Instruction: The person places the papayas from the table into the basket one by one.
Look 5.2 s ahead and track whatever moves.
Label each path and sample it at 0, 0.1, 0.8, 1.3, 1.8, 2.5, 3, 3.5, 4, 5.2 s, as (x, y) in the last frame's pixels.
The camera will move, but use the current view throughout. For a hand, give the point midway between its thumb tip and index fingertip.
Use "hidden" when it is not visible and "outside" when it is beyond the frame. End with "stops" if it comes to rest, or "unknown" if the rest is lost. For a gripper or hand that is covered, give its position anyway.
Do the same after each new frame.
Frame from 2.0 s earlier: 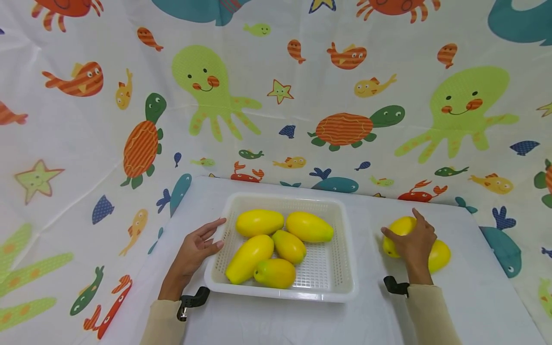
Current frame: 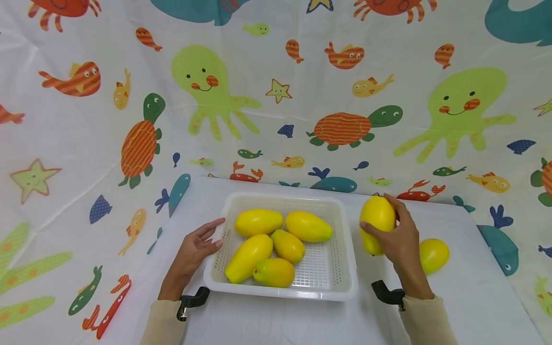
large long yellow papaya: (377, 225) (372, 225) (337, 235) (322, 260) stops
right hand: (372, 209) (368, 209) (330, 219) (318, 229) (311, 241) (307, 254) (304, 257) (303, 258) (307, 258) (398, 211)

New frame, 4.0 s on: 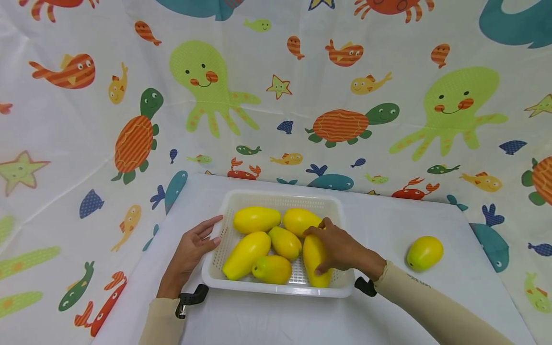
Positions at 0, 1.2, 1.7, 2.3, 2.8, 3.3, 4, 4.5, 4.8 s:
small oval yellow papaya: (424, 253) (424, 253) (424, 253) (423, 255) (416, 253) (392, 239) (357, 215) (336, 219) (324, 222)
right hand: (304, 255) (394, 209) (424, 230) (424, 241) (413, 244) (385, 231) (347, 206) (322, 212) (309, 216)

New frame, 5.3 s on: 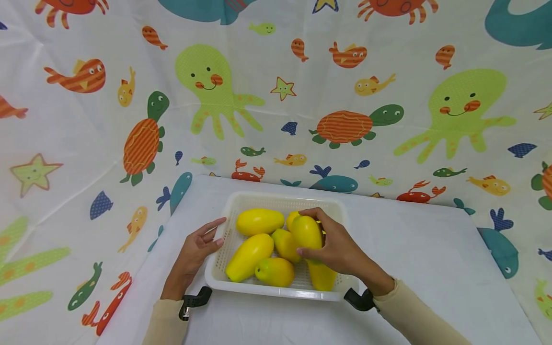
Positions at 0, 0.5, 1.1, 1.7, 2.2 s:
small oval yellow papaya: (307, 237) (298, 247) (298, 255) stops
right hand: (293, 233) (285, 244) (286, 254) (285, 256) (289, 253)

